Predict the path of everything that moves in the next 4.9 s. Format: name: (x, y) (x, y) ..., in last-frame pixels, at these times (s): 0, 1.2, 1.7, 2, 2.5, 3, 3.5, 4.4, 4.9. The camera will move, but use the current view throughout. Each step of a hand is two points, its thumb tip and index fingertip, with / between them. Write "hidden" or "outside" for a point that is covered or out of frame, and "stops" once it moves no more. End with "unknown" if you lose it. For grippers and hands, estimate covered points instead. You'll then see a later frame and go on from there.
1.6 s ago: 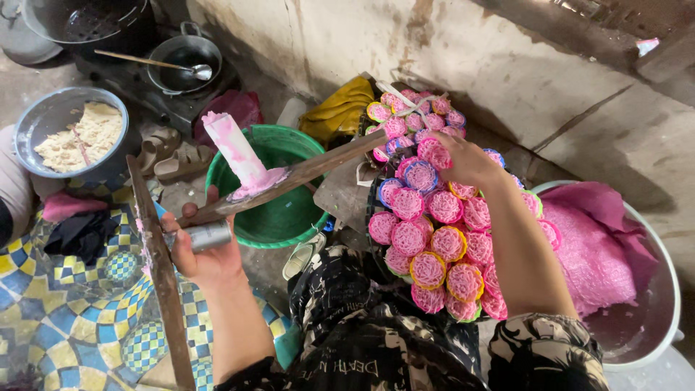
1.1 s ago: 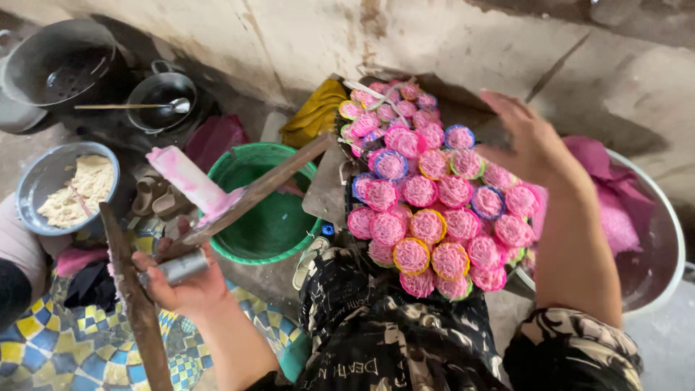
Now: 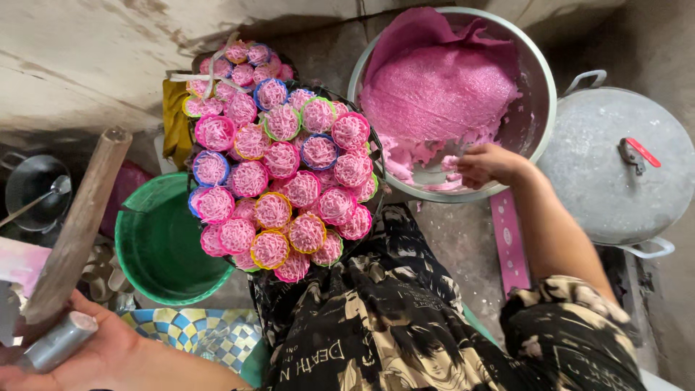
wooden press handle with metal cylinder: (49, 345) (25, 208) (97, 168) (143, 191) (200, 138) (256, 125) (421, 126) (427, 136) (420, 95)
wooden press handle with white plunger: (63, 255) (190, 114) (280, 113) (328, 144) (354, 128) (375, 143) (430, 162) (411, 154) (409, 146)
long wooden dough spatula: (462, 168) (449, 172) (462, 176) (487, 166) (466, 170) (466, 163) (602, 90) (604, 30) (675, 76)
left hand: (17, 353)/outside (48, 169)/(33, 149) (147, 139)/(134, 113) (204, 164)/(198, 137) (264, 128)/(248, 93) (318, 130)/(306, 98) (415, 134)/(411, 119) (425, 137)/(423, 113) (416, 97)/(406, 84)
right hand: (455, 161)/(459, 171) (432, 171)/(428, 168) (446, 181)/(440, 178) (464, 167)/(460, 163) (431, 160)/(419, 159) (440, 173)/(432, 170) (620, 108)/(592, 95) (532, 96)/(534, 60) (581, 78)/(597, 73)

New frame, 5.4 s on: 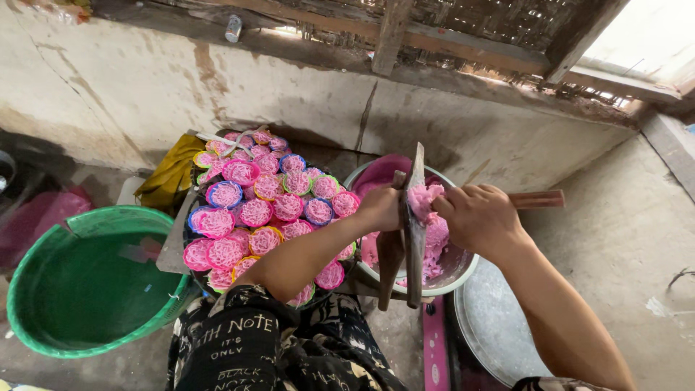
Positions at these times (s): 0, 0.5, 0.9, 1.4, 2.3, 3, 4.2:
wooden press handle with metal cylinder: (415, 215) (389, 200) (406, 216) (425, 231) (410, 209) (384, 190) (206, 197)
wooden press handle with white plunger: (390, 244) (400, 248) (387, 246) (398, 255) (398, 235) (391, 244) (350, 211)
long wooden dough spatula: (483, 202) (494, 208) (516, 207) (519, 211) (442, 221) (448, 225) hidden
left hand: (413, 217)/(408, 203) (399, 193)/(398, 169) (401, 215)/(399, 205) (415, 230)/(414, 214) (409, 208)/(408, 197) (389, 186)/(388, 166) (228, 217)/(239, 166)
right hand: (447, 210)/(443, 206) (473, 209)/(489, 201) (495, 214)/(504, 204) (475, 221)/(494, 222) (440, 228)/(440, 228) (445, 229)/(448, 224) (369, 223)/(316, 200)

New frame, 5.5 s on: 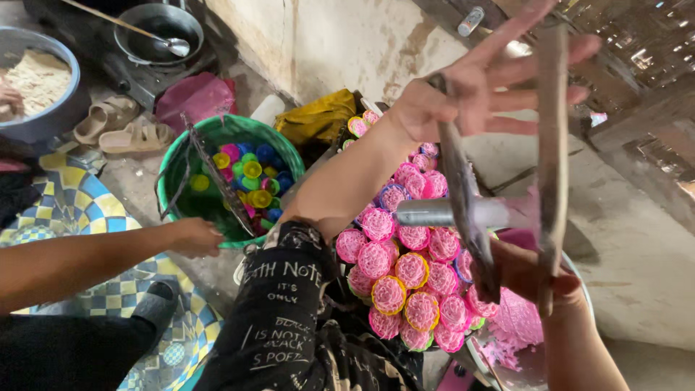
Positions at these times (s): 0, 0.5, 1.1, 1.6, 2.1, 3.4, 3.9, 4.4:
wooden press handle with metal cylinder: (465, 206) (466, 168) (453, 178) (454, 179) (500, 179) hidden hidden hidden
wooden press handle with white plunger: (549, 195) (507, 158) (484, 168) (480, 170) (550, 188) hidden hidden hidden
left hand: (447, 121)/(530, 29) (432, 34)/(474, 37) (405, 51)/(440, 56) (406, 53)/(437, 63) (373, 11)/(420, 14) (251, 189)/(244, 194) (278, 199)/(254, 194) (271, 202)/(261, 194)
right hand: (583, 288)/(468, 239) (545, 209)/(484, 196) (525, 223)/(490, 213) (514, 230)/(490, 226) (526, 299)/(518, 249) unknown

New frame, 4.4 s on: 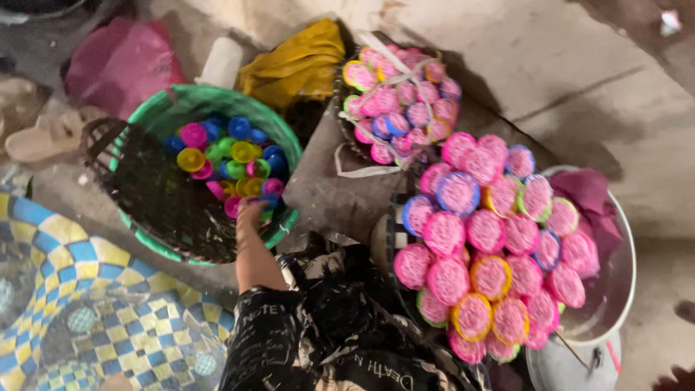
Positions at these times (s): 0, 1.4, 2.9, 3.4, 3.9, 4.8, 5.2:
blue plastic mold cup: hidden outside (580, 166) (546, 168) (550, 167) (579, 181) (579, 181)
pink plastic mold cup: hidden outside (533, 167) stops
left hand: (279, 193)/(260, 183) (682, 258)/outside (549, 141)/(543, 121) (503, 122)/(496, 120) (505, 124)/(498, 122) (516, 132)/(510, 125) (368, 97)/(355, 81)
right hand: (655, 352)/(653, 356) outside/(664, 202) (572, 157)/(570, 145) (539, 160)/(538, 147) (538, 157)/(539, 144) (587, 154)/(588, 142) (562, 297)/(589, 286)

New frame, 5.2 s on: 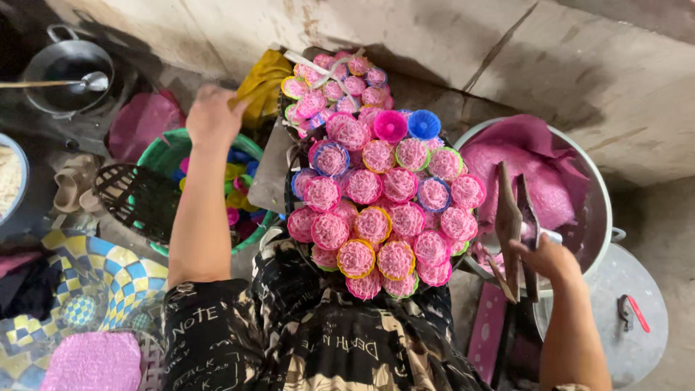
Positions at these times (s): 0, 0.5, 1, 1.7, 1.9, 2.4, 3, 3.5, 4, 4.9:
wooden press handle with metal cylinder: (529, 230) (555, 232) (431, 169) (422, 105) (411, 106) (406, 109) (401, 115) (467, 75) (694, 231) (669, 239)
wooden press handle with white plunger: (507, 228) (534, 216) (497, 152) (444, 84) (430, 83) (427, 91) (420, 100) (499, 64) outside outside
left hand: (248, 104)/(237, 95) (220, 172)/(201, 159) outside outside outside outside outside (404, 47)/(381, 65) (407, 92)/(372, 83) (426, 99)/(391, 85)
right hand: (509, 243)/(545, 229) (519, 258)/(551, 240) (525, 251)/(460, 198) (497, 113)/(476, 137) (480, 115)/(467, 138) (472, 126)/(476, 149) (457, 136)/(463, 154) (506, 141)/(491, 147) outside/(620, 294) (670, 324)/(624, 299)

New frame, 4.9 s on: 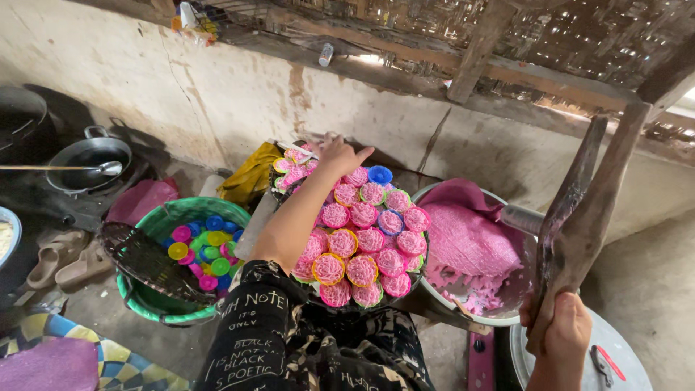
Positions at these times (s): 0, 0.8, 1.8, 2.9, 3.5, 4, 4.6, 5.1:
wooden press handle with metal cylinder: (552, 226) (453, 286) (231, 170) (257, 195) (334, 211) (489, 283) (486, 249) (494, 264)
wooden press handle with white plunger: (583, 234) (520, 251) (340, 182) (303, 212) (421, 261) (454, 298) (464, 276) (464, 287)
long wooden dough spatula: (465, 312) hidden (465, 314) (471, 287) (549, 307) (630, 274) (682, 271) (588, 270)
left hand: (375, 151)/(352, 147) (433, 267)/(433, 258) (256, 176)/(257, 164) (243, 196)/(252, 183) (365, 235)/(367, 209) (480, 283)/(487, 259) (479, 246)/(475, 230) (491, 264)/(484, 247)
right hand: (574, 291)/(543, 284) (497, 249)/(512, 222) (462, 331)/(462, 323) (455, 280)/(441, 271) (558, 320)/(554, 309) (616, 293)/(607, 267) (622, 261)/(642, 260) (538, 268)/(535, 263)

